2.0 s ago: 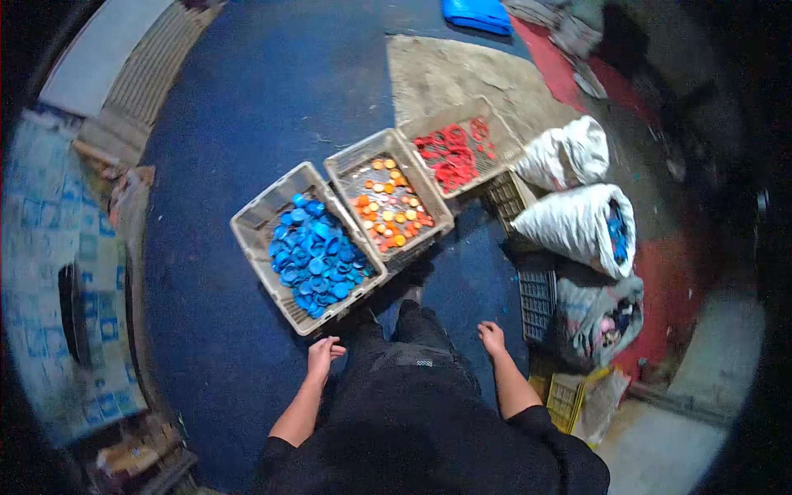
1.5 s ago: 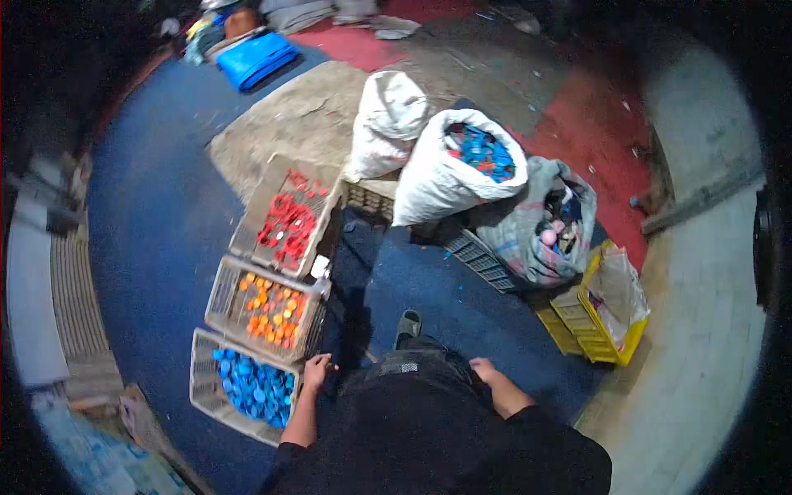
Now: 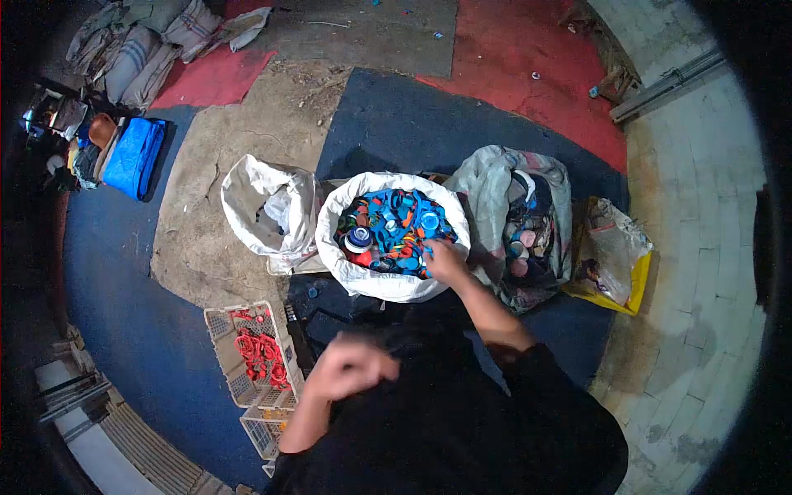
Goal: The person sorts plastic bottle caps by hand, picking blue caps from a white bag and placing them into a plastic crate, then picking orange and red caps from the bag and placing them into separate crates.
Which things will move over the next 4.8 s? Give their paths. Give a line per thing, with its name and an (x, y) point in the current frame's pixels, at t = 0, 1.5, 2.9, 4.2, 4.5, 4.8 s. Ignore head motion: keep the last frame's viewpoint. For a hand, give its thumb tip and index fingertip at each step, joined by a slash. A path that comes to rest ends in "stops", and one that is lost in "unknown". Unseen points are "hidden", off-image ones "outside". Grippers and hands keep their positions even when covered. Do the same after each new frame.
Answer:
round white and dark blue lid: (359, 239) (366, 233) (396, 248) stops
orange bottle cap: hidden hidden (414, 254) (420, 246) (416, 240) (416, 234)
left hand: (381, 375)/(386, 370) (351, 305)/(344, 278) (356, 305)/(352, 278) (356, 301)/(355, 275) (361, 285)/(352, 269) (382, 256)/(387, 256)
right hand: (422, 252)/(423, 243) (347, 255)/(343, 251) (413, 258)/(412, 248) (420, 246)/(422, 239) stops

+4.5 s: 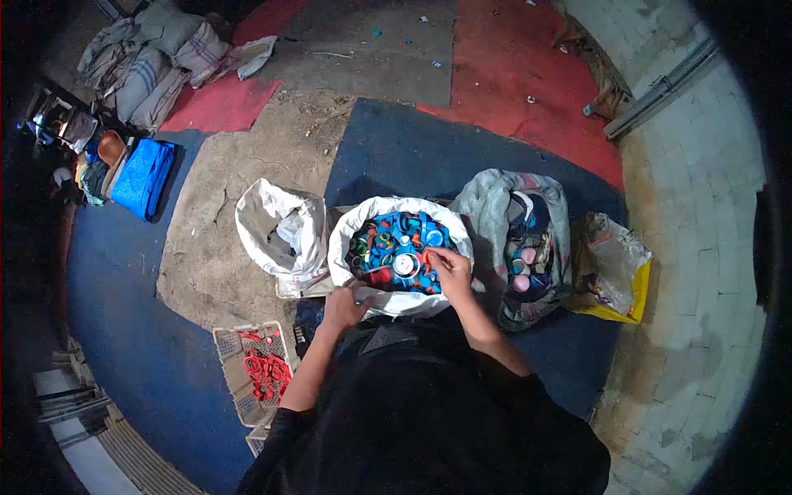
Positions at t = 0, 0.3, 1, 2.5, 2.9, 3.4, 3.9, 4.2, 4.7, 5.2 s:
handful of orange bottle caps: hidden hidden (363, 287) (379, 295) (404, 292) (359, 290) (352, 298) (345, 310) (341, 318) (347, 313)
orange bottle cap: hidden hidden hidden (445, 263) (410, 286) hidden hidden hidden hidden hidden
orange bottle cap: hidden hidden hidden hidden hidden hidden hidden hidden (419, 236) (426, 253)
left hand: (372, 301)/(363, 286) (393, 270)/(397, 271) (356, 277)/(367, 281) (377, 273)/(392, 275) (398, 265)/(417, 275) (350, 264)/(357, 280) (344, 278)/(355, 291) (337, 289)/(347, 301) (331, 296)/(341, 308) (343, 295)/(355, 305)
right hand: (429, 256)/(428, 250) (428, 256)/(429, 250) (398, 282)/(400, 263) (454, 264)/(441, 261) (422, 289)/(411, 282) (423, 297)/(428, 291) (416, 255)/(411, 244) (423, 256)/(422, 242) (418, 240)/(423, 232) (420, 263)/(423, 250)

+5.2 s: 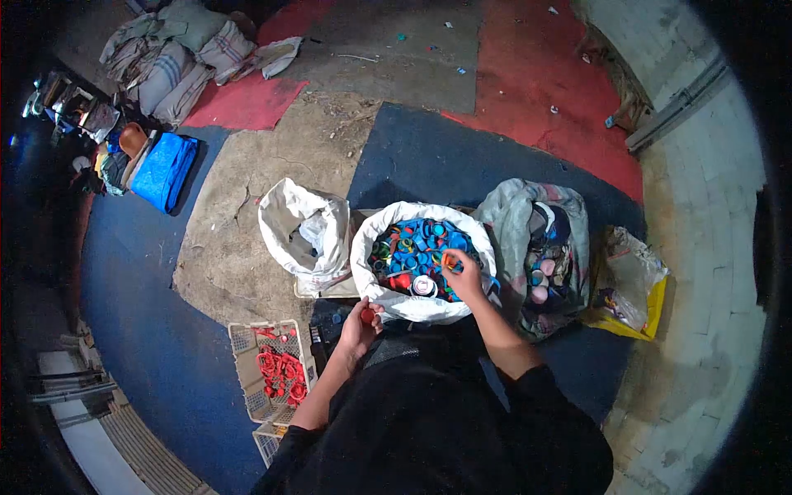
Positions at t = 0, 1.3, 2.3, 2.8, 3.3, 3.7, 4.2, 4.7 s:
handful of orange bottle caps: (368, 316) (415, 298) (362, 281) (360, 281) (360, 279) (363, 287) (362, 305) (380, 313)
orange bottle cap: (448, 260) (420, 297) hidden hidden hidden hidden hidden hidden
left hand: (364, 298)/(375, 308) (410, 274)/(429, 282) (350, 259)/(361, 274) (351, 260)/(361, 274) (353, 259)/(364, 271) (354, 265)/(363, 282) (354, 284)/(362, 301) (376, 291)/(383, 310)
right hand: (442, 270)/(446, 257) (426, 295)/(425, 288) (422, 277)/(431, 270) (409, 257)/(404, 251) (430, 260)/(438, 256) (412, 248)/(412, 244) (410, 258)/(414, 254) (423, 287)/(425, 283)

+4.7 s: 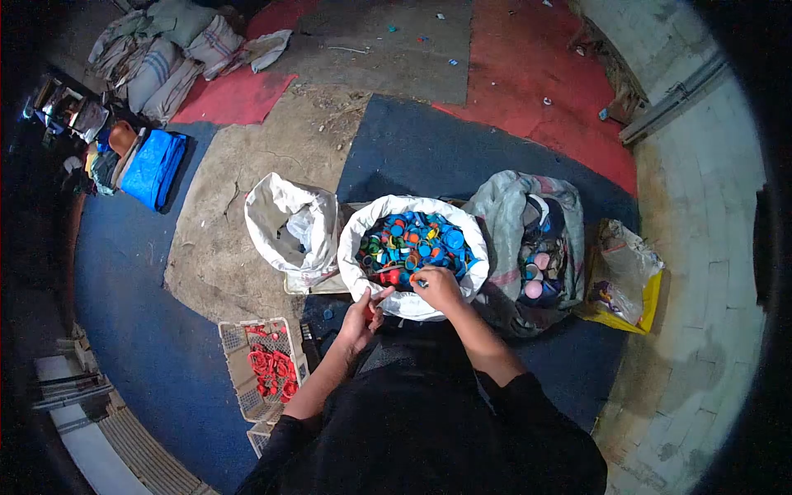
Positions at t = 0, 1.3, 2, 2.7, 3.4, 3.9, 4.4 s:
handful of orange bottle caps: (369, 312) (400, 310) (365, 291) (354, 297) (351, 297) (367, 292) (382, 290)
left hand: (364, 289)/(372, 308) (399, 284)/(418, 296) (358, 264)/(365, 281) (344, 272)/(353, 288) (341, 274)/(351, 290) (357, 271)/(374, 281) (370, 266)/(394, 270)
right hand: (413, 283)/(415, 279) (409, 318)/(410, 312) (422, 287)/(426, 273) (404, 236)/(408, 232) (411, 238)/(412, 235) (437, 260)/(430, 255) (449, 255)/(440, 256)

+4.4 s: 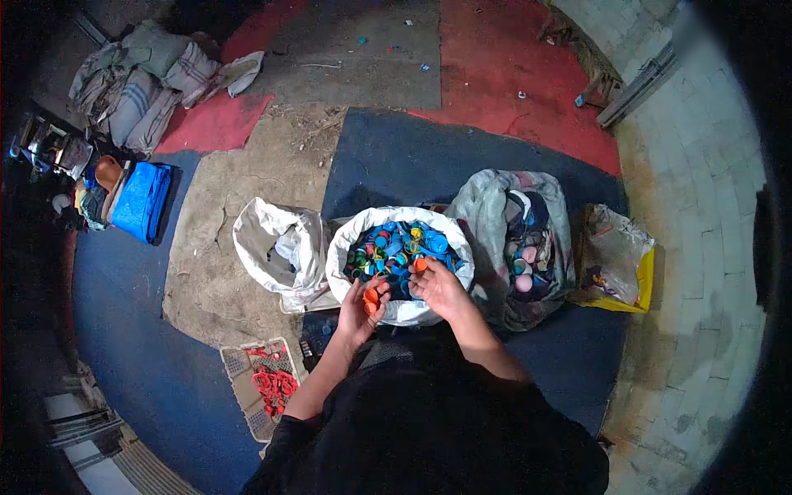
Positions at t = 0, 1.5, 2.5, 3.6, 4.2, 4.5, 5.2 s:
handful of orange bottle caps: (370, 301) (350, 303) (351, 303) (355, 321) (385, 312) (392, 309) (369, 309)
orange bottle cap: hidden hidden (428, 240) (423, 260) (430, 286) (426, 296) hidden
left hand: (356, 279)/(380, 281) (342, 285)/(351, 298) (342, 287)/(351, 299) (344, 302)/(357, 313) (375, 293)/(394, 299) (385, 289)/(404, 292) (362, 289)/(374, 296)
right hand: (431, 260)/(422, 263) (379, 282)/(386, 265) (380, 277)/(388, 274) (426, 257)/(428, 257) (432, 288)/(435, 282) (425, 295)/(428, 288) (423, 281)/(425, 269)

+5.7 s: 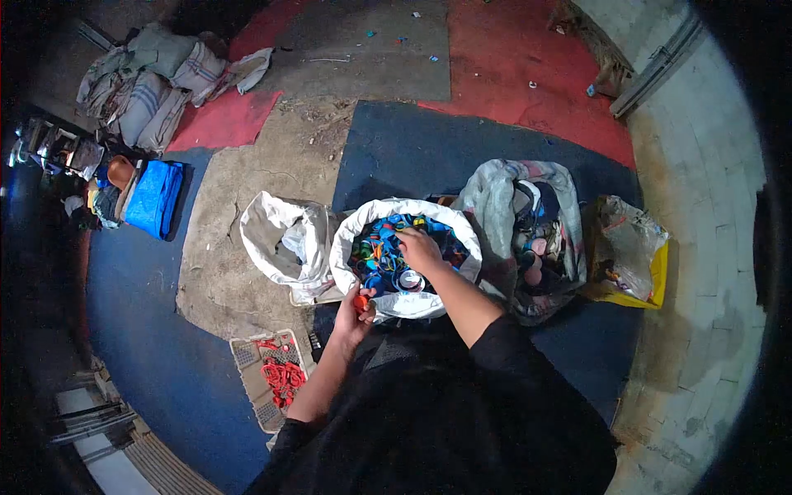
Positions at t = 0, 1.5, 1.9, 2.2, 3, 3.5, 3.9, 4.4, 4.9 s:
handful of orange bottle caps: (361, 303) (389, 293) (363, 300) (363, 301) (363, 303) (364, 304) (361, 308) (361, 307) (384, 303)
left hand: (355, 283)/(364, 293) (383, 270)/(392, 283) (357, 278)/(363, 292) (357, 278)/(363, 292) (355, 283)/(363, 296) (357, 283)/(366, 295) (354, 286)/(364, 300) (355, 287)/(366, 299) (374, 282)/(394, 291)
right hand: (402, 245)/(399, 234) (408, 283)/(407, 272) (402, 261)/(416, 248) (404, 259)/(398, 253) (418, 274)/(420, 266) (415, 275)/(413, 265) (421, 275)/(421, 260) (436, 274)/(431, 267) (432, 288)/(429, 280)

